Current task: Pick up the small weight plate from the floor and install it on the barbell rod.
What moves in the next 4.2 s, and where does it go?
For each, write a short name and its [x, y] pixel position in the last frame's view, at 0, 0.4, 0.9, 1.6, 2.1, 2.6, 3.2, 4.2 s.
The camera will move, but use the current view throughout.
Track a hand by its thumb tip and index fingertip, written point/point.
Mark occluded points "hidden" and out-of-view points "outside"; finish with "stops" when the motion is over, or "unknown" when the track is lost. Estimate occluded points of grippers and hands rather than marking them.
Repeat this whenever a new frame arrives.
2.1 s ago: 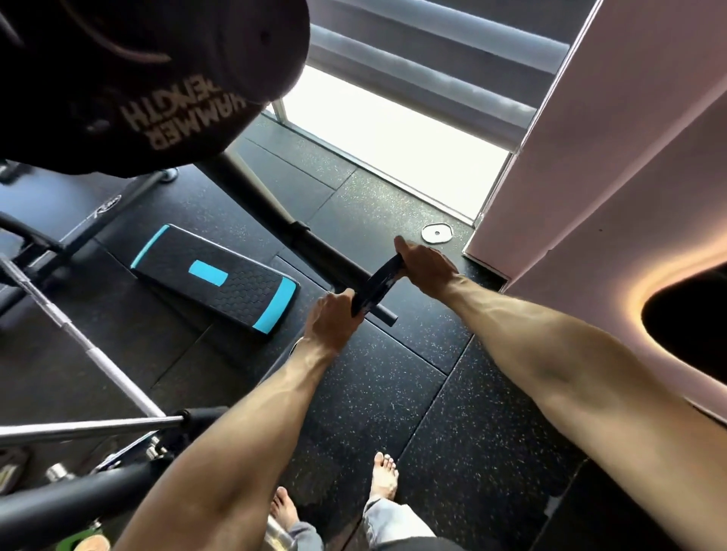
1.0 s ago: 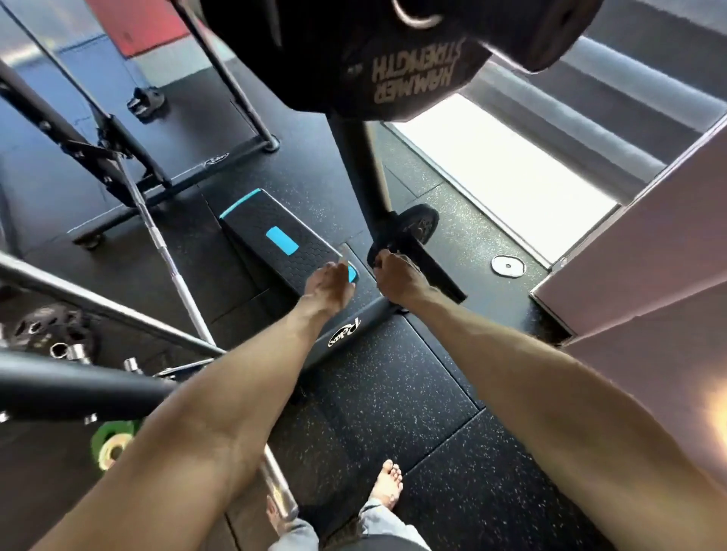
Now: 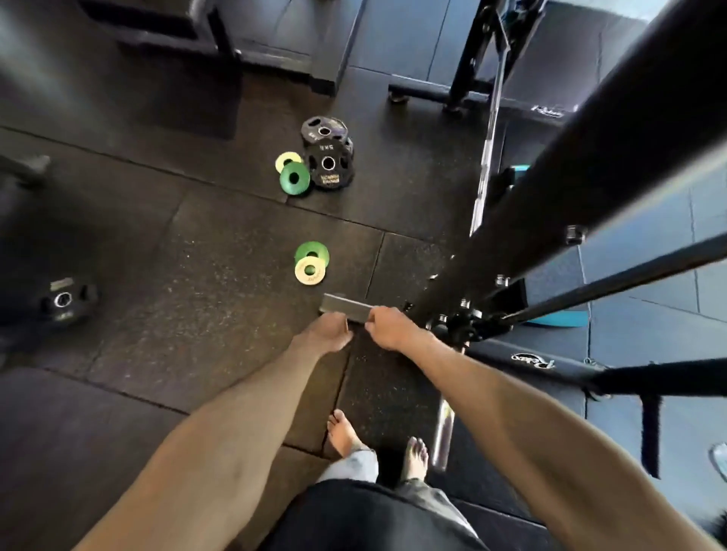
small green weight plate: [312, 252] [312, 252] [312, 252] [312, 252] [319, 259] [318, 254] [327, 288] outside
small cream weight plate: [310, 270] [310, 270] [310, 270] [310, 270] [309, 271] [311, 280] [308, 324] outside
left hand: [349, 331]/[345, 328] [292, 293]/[288, 296] [288, 248]/[284, 250] [312, 249]/[320, 241] [311, 253]/[320, 243] [307, 252]/[310, 251] [321, 279]/[334, 280] [411, 534]/outside
right hand: [369, 323]/[371, 325] [321, 283]/[325, 286] [307, 249]/[309, 254] [315, 271]/[327, 266] [317, 273]/[322, 272] [318, 278]/[326, 280] [312, 329]/[318, 339] outside

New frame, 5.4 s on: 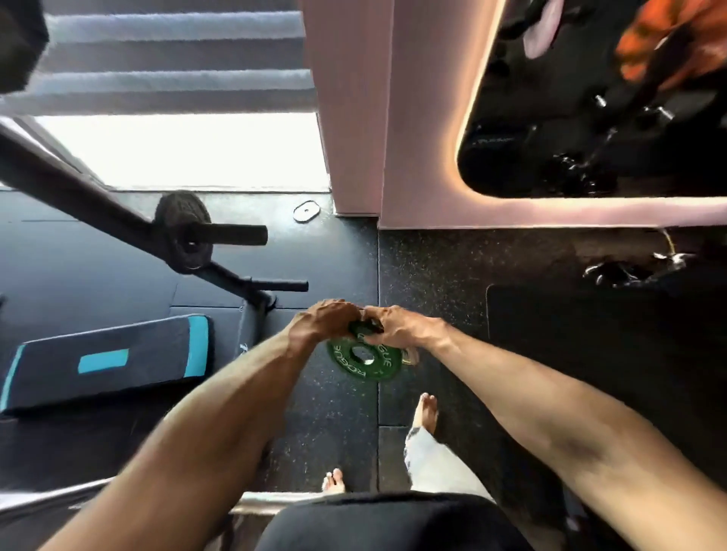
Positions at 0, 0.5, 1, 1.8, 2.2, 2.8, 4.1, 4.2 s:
small green weight plate: [365, 353] [326, 296] [290, 243] [248, 202] [215, 199] [189, 198] [191, 262] [191, 262]
small cream weight plate: [408, 354] [378, 254] [340, 225] [281, 228] [261, 228] [212, 220] [209, 260] [209, 260]
right hand: [365, 341]/[359, 322] [341, 263]/[331, 242] [331, 222]/[328, 220] [276, 220]/[265, 229] [257, 224]/[251, 223] [215, 214]/[204, 214] outside outside

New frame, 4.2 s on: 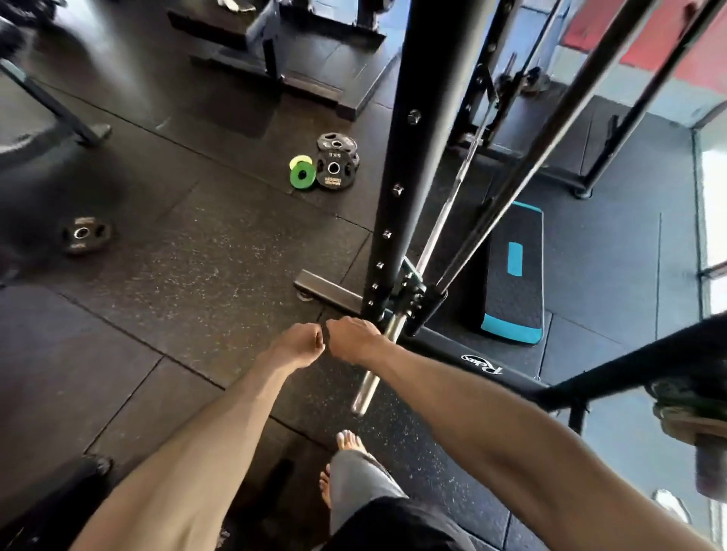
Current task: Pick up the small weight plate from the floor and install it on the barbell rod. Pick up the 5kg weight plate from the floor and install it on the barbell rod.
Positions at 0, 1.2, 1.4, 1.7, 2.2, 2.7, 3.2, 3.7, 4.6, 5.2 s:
black 5kg Hammer Strength plate: [334, 169] [334, 169] [334, 169] [334, 169] [334, 169] [336, 168] [336, 168] [346, 94] outside outside
left hand: [320, 341]/[317, 345] [232, 128]/[229, 128] [235, 113]/[234, 112] [265, 95]/[264, 98] [308, 117]/[307, 118] [322, 164]/[318, 160] [322, 160]/[321, 159] [332, 87]/[331, 87] outside outside
right hand: [336, 337]/[334, 334] [247, 121]/[252, 129] [252, 105]/[256, 114] [283, 89]/[285, 97] [328, 119]/[333, 124] [348, 172]/[357, 172] [352, 171]/[356, 171] [364, 96]/[369, 100] outside outside

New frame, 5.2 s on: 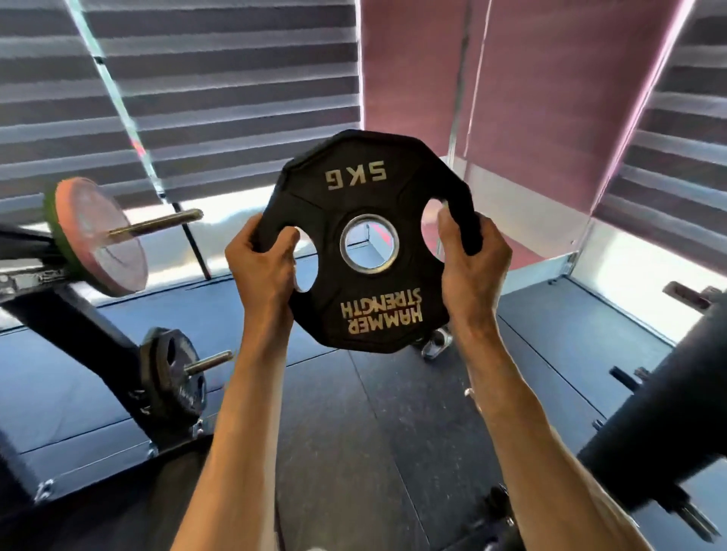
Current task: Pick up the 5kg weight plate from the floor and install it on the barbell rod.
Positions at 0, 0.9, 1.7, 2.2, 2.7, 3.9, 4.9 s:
black 5kg Hammer Strength plate: [369, 243] [499, 131] [674, 127] outside outside outside outside
left hand: [294, 235]/[292, 234] [473, 121]/[476, 113] [659, 114]/[666, 104] outside outside outside [600, 347]/[595, 353]
right hand: [446, 209]/[447, 210] [544, 123]/[556, 130] [713, 112]/outside outside outside outside [580, 344]/[568, 347]

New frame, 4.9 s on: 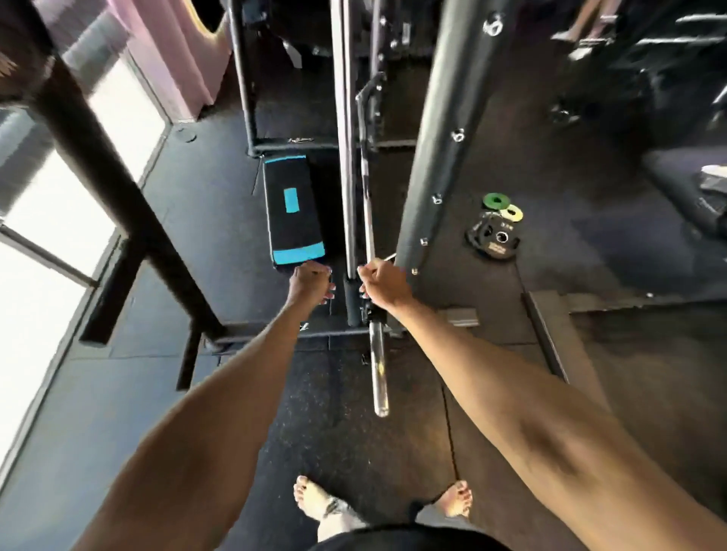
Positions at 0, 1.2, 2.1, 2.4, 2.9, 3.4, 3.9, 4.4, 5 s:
black 5kg Hammer Strength plate: [500, 237] [500, 237] [500, 237] [498, 236] [502, 231] [541, 184] [561, 187] [548, 263] [562, 406]
left hand: [326, 272]/[332, 275] [563, 224]/[560, 233] [504, 218]/[498, 218] [485, 232]/[475, 228] [483, 227]/[479, 223] [517, 185]/[507, 180] [543, 198]/[525, 201] [530, 290]/[517, 305] [551, 531]/[539, 548]
right hand: [359, 269]/[362, 283] [582, 231]/[595, 237] [531, 224]/[531, 229] [513, 243]/[519, 245] [520, 237]/[523, 237] [569, 185]/[571, 186] [586, 171]/[584, 173] [557, 220]/[552, 219] [560, 307]/[548, 286]

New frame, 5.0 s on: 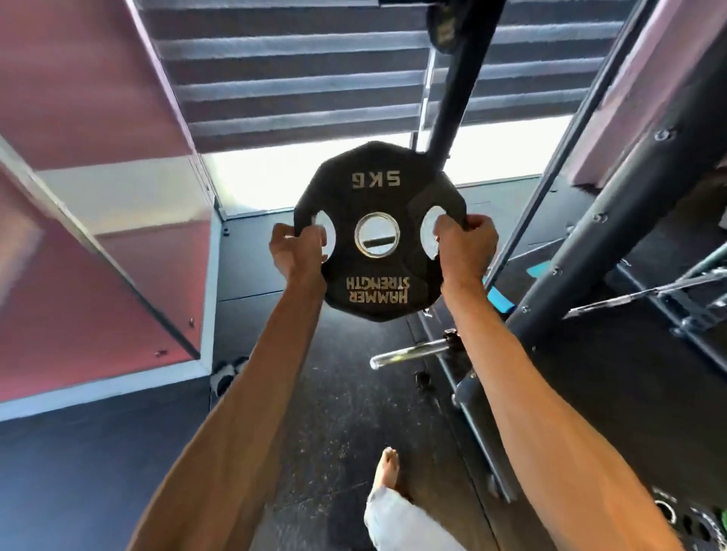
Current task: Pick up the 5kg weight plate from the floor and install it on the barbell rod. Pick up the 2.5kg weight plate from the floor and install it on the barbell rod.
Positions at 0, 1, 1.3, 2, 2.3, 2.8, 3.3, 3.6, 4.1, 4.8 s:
black 5kg Hammer Strength plate: [377, 233] [366, 36] [382, 34] [407, 28] [420, 29] [451, 29] [471, 26] [466, 35] [466, 35] hidden
left hand: [318, 235]/[311, 231] [316, 17]/[310, 8] [336, 11]/[331, 3] [360, 3]/outside [371, 4]/outside [399, 7]/[402, 8] outside/[419, 12] [407, 44]/[409, 59] [417, 224]/[413, 234] [488, 458]/[475, 458]
right hand: [437, 222]/[451, 219] outside outside outside outside outside outside [433, 33]/[468, 8] [426, 240]/[438, 246] [487, 508]/[481, 512]

